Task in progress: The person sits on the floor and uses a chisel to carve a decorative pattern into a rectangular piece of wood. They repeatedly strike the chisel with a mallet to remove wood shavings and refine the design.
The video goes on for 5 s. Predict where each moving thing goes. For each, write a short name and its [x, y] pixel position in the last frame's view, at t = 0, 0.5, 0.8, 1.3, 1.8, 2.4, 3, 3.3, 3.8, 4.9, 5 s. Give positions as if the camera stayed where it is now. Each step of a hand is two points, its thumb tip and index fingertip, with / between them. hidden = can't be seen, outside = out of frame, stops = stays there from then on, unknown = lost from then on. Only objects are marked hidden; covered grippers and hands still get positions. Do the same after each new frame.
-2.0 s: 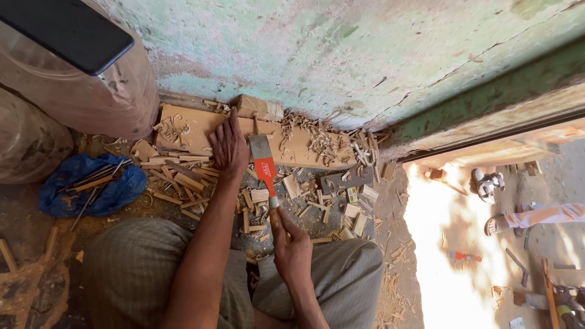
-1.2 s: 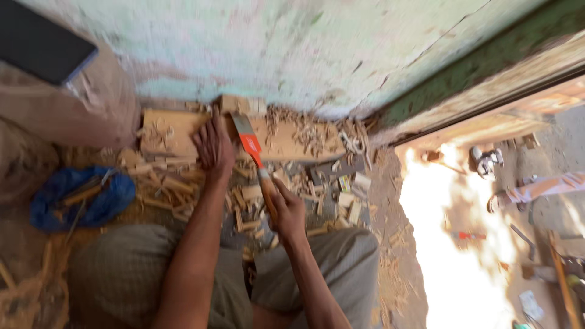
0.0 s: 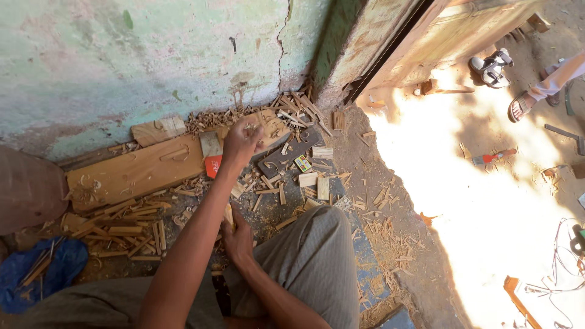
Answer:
wide chisel with orange blade and wooden handle: [218, 179] [231, 184] [272, 179] [308, 173] [309, 174] [301, 175] outside [507, 239] [288, 191] [386, 213] [386, 214]
small wooden peg: [253, 131] [173, 191] hidden hidden hidden hidden hidden hidden hidden hidden hidden
left hand: [263, 130]/[258, 125] [183, 188]/[175, 185] [208, 196]/[205, 192] [246, 209]/[244, 195] [268, 187]/[272, 184] [242, 213]/[239, 206] [248, 203]/[244, 196] [249, 215]/[243, 209] [247, 226]/[239, 222] [289, 231]/[283, 222] [292, 232]/[294, 223]
right hand: [224, 217]/[233, 200] [233, 222]/[243, 205] [275, 218]/[278, 214] [302, 204]/[298, 197] [303, 206]/[299, 199] [288, 207]/[288, 208] [521, 275]/[522, 260] [435, 238]/[444, 232] [273, 236]/[283, 223] [349, 248]/[357, 235] [352, 250]/[359, 235]

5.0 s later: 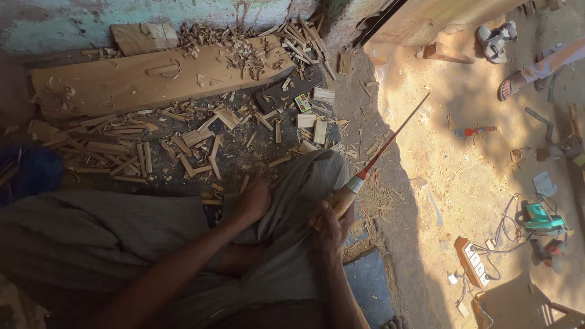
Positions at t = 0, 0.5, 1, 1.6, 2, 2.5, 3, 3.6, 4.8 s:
wide chisel with orange blade and wooden handle: [364, 173] [353, 170] [346, 169] [343, 171] [344, 169] [347, 160] [324, 143] [283, 144] [270, 147]
small wooden peg: hidden hidden hidden hidden [292, 127] [263, 123] [206, 108] hidden [208, 116]
left hand: [269, 182]/[272, 174] [297, 145]/[306, 161] [294, 137]/[297, 126] [288, 137]/[289, 127] [289, 130]/[286, 127] [251, 122]/[242, 102] [204, 114]/[201, 109] [190, 147]/[187, 142] [207, 116]/[213, 110]
right hand: [327, 203]/[335, 190] [319, 202]/[328, 189] [314, 202]/[319, 188] [313, 202]/[317, 189] [313, 200]/[317, 189] [315, 193]/[322, 183] [297, 180]/[303, 171] [272, 184]/[277, 176] [262, 188]/[268, 178]

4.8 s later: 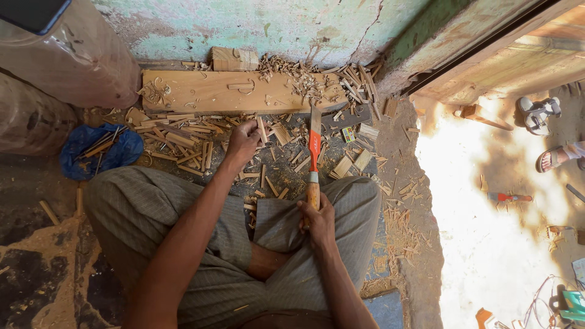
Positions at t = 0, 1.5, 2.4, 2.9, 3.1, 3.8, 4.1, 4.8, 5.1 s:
wide chisel with orange blade and wooden handle: [314, 166] [314, 170] [267, 131] [267, 139] [268, 141] [266, 139] [260, 135] [258, 130] [256, 123]
small wooden peg: [261, 130] [238, 83] [246, 97] [247, 85] [249, 83] [246, 84] [242, 84] [241, 81] [236, 91]
left hand: [261, 130]/[267, 126] [238, 99]/[241, 96] [251, 98]/[223, 73] [242, 95]/[222, 71] [241, 98]/[222, 72] [238, 98]/[219, 73] [232, 94]/[216, 69] stops
right hand: [299, 202]/[305, 195] [301, 207]/[308, 200] [270, 171]/[281, 150] [276, 179]/[283, 165] [271, 169]/[278, 153] [271, 171]/[278, 157] [265, 156]/[273, 148] [260, 159]/[267, 146] [260, 157]/[265, 144]

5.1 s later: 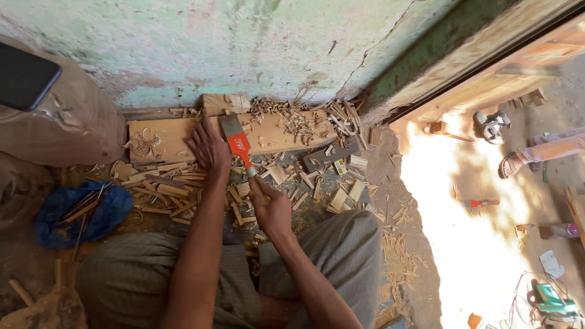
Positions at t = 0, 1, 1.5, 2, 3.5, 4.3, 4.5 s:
wide chisel with orange blade and wooden handle: [248, 163] [271, 176] [262, 171] [256, 182] [248, 166] [262, 176] [265, 174]
small wooden peg: [222, 129] [227, 120] [232, 123] [232, 122] [219, 131] [222, 128] [207, 113]
left hand: [214, 130]/[200, 109] [231, 138]/[227, 123] [233, 135]/[207, 111] [226, 132]/[202, 108] [213, 136]/[200, 110] [218, 124]/[220, 115] [193, 105]/[201, 105]
right hand: [255, 197]/[258, 183] [271, 212]/[281, 191] [269, 206]/[274, 192] [265, 210]/[266, 197] [258, 194]/[259, 181] [269, 209]/[273, 194] [270, 205]/[277, 189]

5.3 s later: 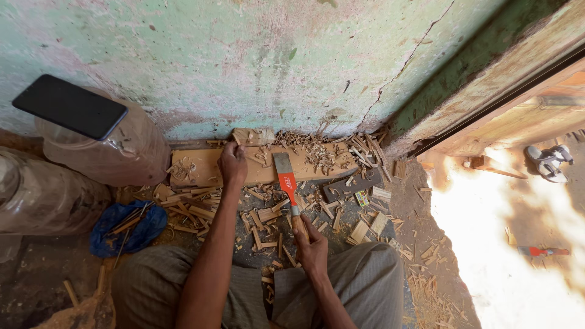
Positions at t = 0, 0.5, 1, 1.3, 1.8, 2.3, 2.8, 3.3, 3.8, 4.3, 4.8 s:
wide chisel with orange blade and wooden handle: [293, 201] [292, 201] [291, 202] [292, 202] [296, 200] [280, 207] [277, 199] [270, 191] [277, 206] [271, 191] [302, 211]
small wooden peg: [237, 140] [236, 150] [241, 147] [250, 152] [253, 154] [260, 152] [259, 150] [254, 163] [258, 153] [250, 161] [251, 152]
left hand: [240, 148]/[241, 148] [241, 148]/[239, 142] [237, 152]/[241, 146] [250, 167]/[254, 159] [257, 166]/[247, 147] [258, 165]/[234, 142] [248, 164]/[234, 143] [246, 165]/[232, 143] [245, 165]/[233, 144] [243, 159]/[231, 140] [245, 141]/[246, 137]
right hand: [296, 230]/[302, 215] [295, 230]/[301, 215] [293, 231]/[300, 217] [294, 230]/[301, 216] [298, 233]/[306, 216] [286, 234]/[290, 222] [282, 221]/[286, 207] [278, 218]/[280, 208] [283, 227]/[285, 218] [279, 216]/[281, 204] [297, 242]/[311, 221]

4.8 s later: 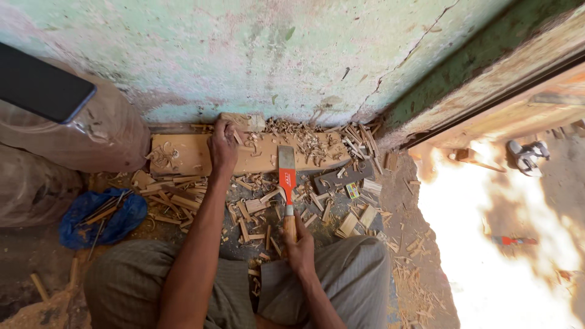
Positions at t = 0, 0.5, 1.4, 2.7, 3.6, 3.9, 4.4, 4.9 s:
wide chisel with orange blade and wooden handle: [289, 200] [285, 196] [291, 193] [267, 201] [264, 197] [264, 195] [259, 179] [261, 184]
left hand: [231, 124]/[232, 120] [235, 141]/[233, 136] [244, 152]/[243, 140] [235, 148]/[217, 122] [229, 142]/[214, 119] [234, 145]/[216, 122] stops
right hand: [283, 231]/[298, 210] [279, 227]/[294, 208] [289, 230]/[303, 212] [273, 226]/[275, 214] [268, 221]/[269, 211] [268, 215]/[270, 206] [267, 205]/[270, 194] [265, 204]/[267, 192]

